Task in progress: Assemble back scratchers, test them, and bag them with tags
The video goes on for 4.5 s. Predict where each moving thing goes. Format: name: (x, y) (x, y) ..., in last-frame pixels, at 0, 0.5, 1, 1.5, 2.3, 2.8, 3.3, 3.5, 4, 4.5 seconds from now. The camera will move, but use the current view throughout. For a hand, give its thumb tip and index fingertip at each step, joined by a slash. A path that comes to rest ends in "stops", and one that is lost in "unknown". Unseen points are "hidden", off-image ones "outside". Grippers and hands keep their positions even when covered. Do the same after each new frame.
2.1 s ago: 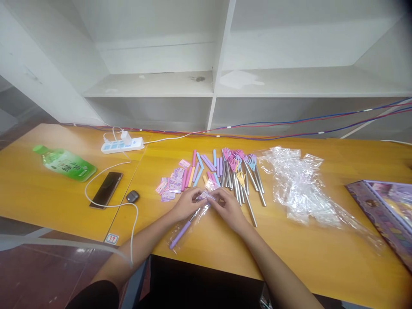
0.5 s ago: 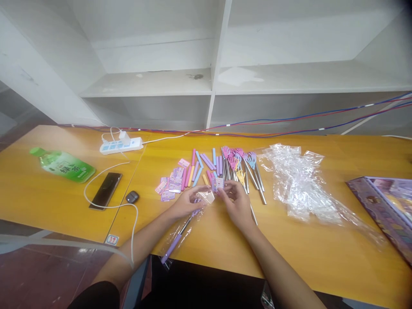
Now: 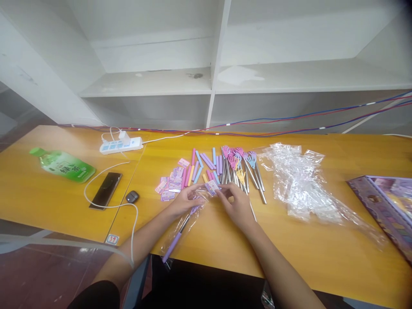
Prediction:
purple back scratcher in clear bag: (184, 226) (184, 226) (187, 228) (187, 227) (184, 231) (184, 230) (185, 231) (184, 230) (186, 232) (188, 233)
small pink paper tag: (212, 187) (209, 190) (209, 191) (209, 191) (209, 194) (207, 194) (204, 192) (204, 193) (207, 194) (207, 196)
left hand: (206, 201)/(208, 184) (206, 201)/(207, 186) (208, 201)/(209, 184) (206, 202)/(208, 182) (210, 203)/(210, 185) (209, 201)/(207, 183) (209, 199)/(206, 190) (205, 192)/(205, 192) (206, 194)/(204, 196) (204, 191)/(204, 198)
right hand: (218, 191)/(218, 188) (218, 194)/(215, 191) (219, 191)/(215, 188) (221, 190)/(216, 190) (222, 191)/(213, 191) (220, 192)/(217, 185) (213, 199)/(207, 198) (212, 202)/(208, 202) (206, 196)/(212, 201) (207, 197)/(209, 200)

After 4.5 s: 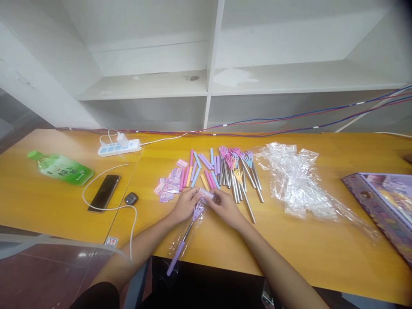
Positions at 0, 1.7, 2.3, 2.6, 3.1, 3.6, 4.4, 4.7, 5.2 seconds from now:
purple back scratcher in clear bag: (187, 233) outside hidden hidden hidden hidden hidden hidden hidden
yellow-claw telescopic back scratcher: (245, 196) (245, 196) (245, 196) (245, 196) (247, 181) (245, 182) (236, 179) stops
yellow handle grip: (205, 182) (205, 182) (205, 182) (205, 182) (193, 187) (199, 189) (203, 188) (201, 188) (199, 188)
left hand: (203, 191)/(204, 198) (192, 186)/(197, 184) (197, 191)/(201, 192) (198, 194)/(206, 191) (200, 196)/(201, 194) (196, 196)/(202, 185) (200, 191)/(206, 184) (198, 190)/(204, 186) (196, 190)/(203, 185)
right hand: (206, 197)/(208, 200) outside (275, 171)/(278, 178) (238, 193)/(251, 197) (240, 178)/(244, 187) (246, 173)/(242, 180) (242, 174)/(232, 178) (239, 175)/(230, 180) (237, 177)/(228, 187)

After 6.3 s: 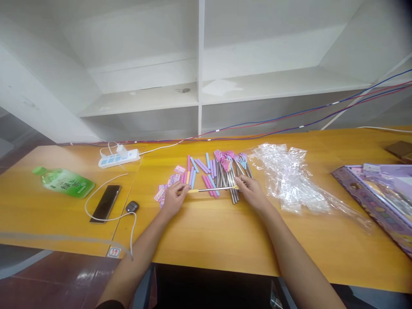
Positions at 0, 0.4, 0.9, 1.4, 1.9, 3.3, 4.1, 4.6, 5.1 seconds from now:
yellow-claw telescopic back scratcher: (220, 189) (219, 190) (216, 191) (215, 196) (213, 198) (198, 199) (229, 206) (226, 196) (200, 197)
yellow handle grip: (192, 191) (191, 194) (191, 195) (193, 197) (193, 200) hidden hidden hidden hidden
left hand: (188, 186)/(191, 189) (186, 189)/(191, 190) (187, 190)/(191, 190) (189, 197)/(194, 192) (189, 202)/(196, 196) (192, 200)/(187, 200) (145, 208)/(144, 209) (148, 203)/(150, 204) (185, 201)/(186, 203)
right hand: (235, 178)/(243, 187) (232, 178)/(241, 188) (227, 180)/(236, 190) (222, 184)/(228, 195) (222, 185)/(227, 196) (200, 199)/(206, 198) (309, 206)/(304, 202) (306, 196)/(294, 188) unknown

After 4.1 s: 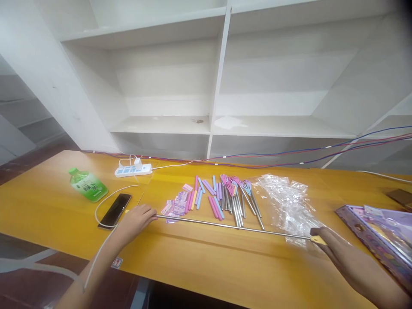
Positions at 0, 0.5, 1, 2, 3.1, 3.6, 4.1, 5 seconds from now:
yellow-claw telescopic back scratcher: (235, 227) (232, 218) (207, 215) (207, 228) (242, 230) (250, 232) (243, 224) (211, 245)
left hand: (156, 217)/(153, 218) (158, 213)/(159, 214) (193, 217)/(193, 219) (201, 229)/(199, 230) (158, 217)/(158, 216) (160, 219)/(160, 218) (161, 217)/(164, 214) (201, 246)/(200, 248)
right hand: (316, 240)/(310, 237) (313, 231)/(300, 222) unknown

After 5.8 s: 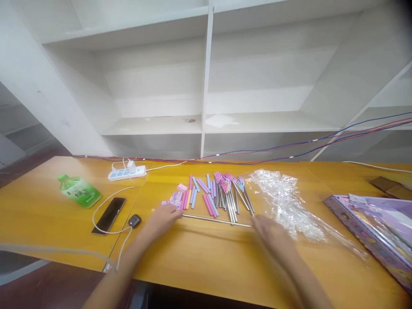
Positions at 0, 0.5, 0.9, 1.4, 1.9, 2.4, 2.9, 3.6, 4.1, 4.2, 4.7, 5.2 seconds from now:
yellow-claw telescopic back scratcher: (217, 221) (239, 229) (238, 232) (239, 231) (212, 220) (208, 214) (206, 211) (206, 211) (198, 208) (196, 206) (195, 208) (205, 222)
yellow handle grip: hidden hidden hidden hidden hidden hidden hidden hidden hidden (195, 231) (190, 237) (197, 247)
clear plastic sleeve bag: hidden hidden hidden hidden hidden hidden hidden (285, 213) (237, 213) (210, 216) (202, 220) (203, 228)
left hand: (175, 214)/(179, 217) (158, 215)/(160, 216) (158, 220)/(157, 221) (159, 222)/(160, 222) (199, 221)/(196, 224) (200, 217)/(199, 219) (198, 214)/(198, 216) (198, 215)/(198, 217) unknown
right hand: (256, 221)/(261, 231) (317, 233)/(320, 238) unknown

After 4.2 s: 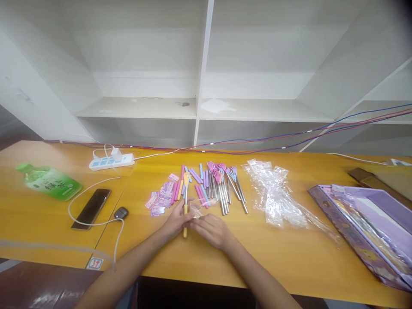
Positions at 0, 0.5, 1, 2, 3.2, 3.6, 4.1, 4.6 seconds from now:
yellow-claw telescopic back scratcher: (186, 199) (186, 202) (196, 215) (200, 213) (203, 208) stops
yellow handle grip: (185, 225) (180, 232) (187, 241) hidden hidden hidden hidden hidden
clear plastic sleeve bag: (201, 209) (192, 213) (193, 222) (170, 196) (168, 188) (170, 189) (164, 194) (166, 191)
left hand: (193, 213)/(193, 199) (188, 220)/(194, 204) (194, 226)/(202, 223) (173, 194)/(179, 190) (179, 196)/(178, 196) (184, 202)/(183, 194) (193, 208)/(193, 204) (180, 196)/(187, 199)
right hand: (201, 228)/(190, 226) (210, 213)/(202, 210) (201, 211)/(196, 200) (204, 217)/(197, 212) (207, 213)/(200, 207) stops

